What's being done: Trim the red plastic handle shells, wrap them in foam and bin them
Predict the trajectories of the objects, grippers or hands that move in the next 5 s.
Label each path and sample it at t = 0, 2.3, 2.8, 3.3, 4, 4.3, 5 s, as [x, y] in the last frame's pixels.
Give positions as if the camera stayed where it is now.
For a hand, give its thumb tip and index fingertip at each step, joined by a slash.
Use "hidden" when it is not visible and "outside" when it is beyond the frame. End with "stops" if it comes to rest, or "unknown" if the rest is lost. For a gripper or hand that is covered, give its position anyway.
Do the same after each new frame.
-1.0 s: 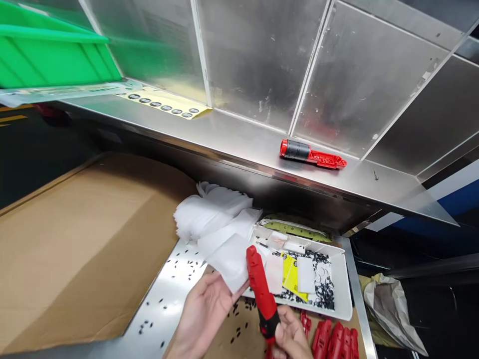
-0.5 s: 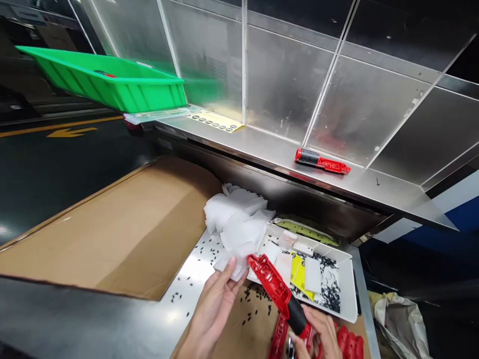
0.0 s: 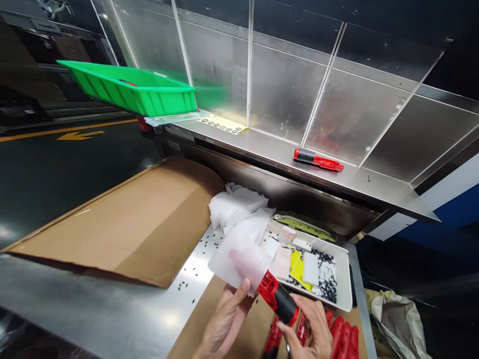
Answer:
red and black handle shell: [273, 339] [273, 339] [273, 339] [280, 325] [261, 341] [256, 330] [251, 303]

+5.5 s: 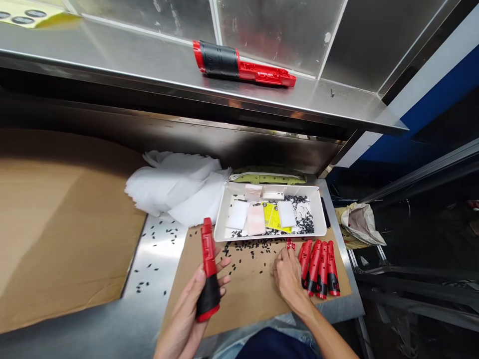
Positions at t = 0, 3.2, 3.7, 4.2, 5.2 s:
red and black handle shell: [209, 271] [271, 293] [271, 297] [200, 278] [204, 284]
red and black handle shell: [290, 249] [290, 249] [290, 249] [290, 249] [204, 270]
left hand: [209, 264]/[218, 252] [252, 295]/[266, 268] [253, 293]/[272, 272] [209, 287]/[197, 268] [209, 274]/[209, 255]

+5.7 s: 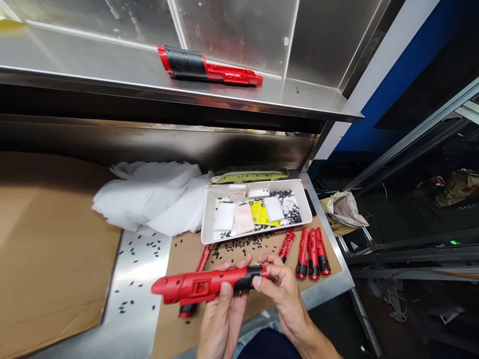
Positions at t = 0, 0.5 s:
red and black handle shell: [210, 284] [214, 313]
left hand: [229, 281]/[225, 260] [248, 295]/[231, 287]

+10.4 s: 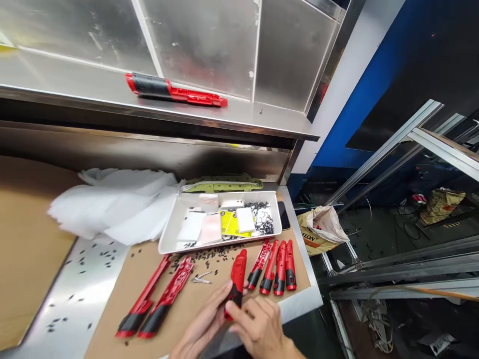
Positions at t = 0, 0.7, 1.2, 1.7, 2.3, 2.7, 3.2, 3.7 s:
red and black handle shell: [237, 282] [191, 303] [183, 291] [177, 281] [176, 263] [103, 284] [163, 287] [186, 287]
metal nail clippers: [201, 277] [201, 277] [201, 277] [201, 277] [201, 277] [201, 277] [219, 276] [247, 267]
left hand: [237, 284]/[239, 285] [218, 301]/[209, 283] [207, 288]/[201, 271] [198, 277]/[192, 262] [200, 269]/[194, 250] [102, 281]/[126, 261] [156, 287]/[176, 270] [182, 281]/[201, 272]
right hand: [227, 327]/[231, 301] [230, 298]/[226, 301] [227, 289]/[228, 289] [222, 282]/[214, 276] [239, 276]/[235, 273] [210, 292]/[206, 281] [215, 282]/[219, 278] [243, 266]/[245, 260]

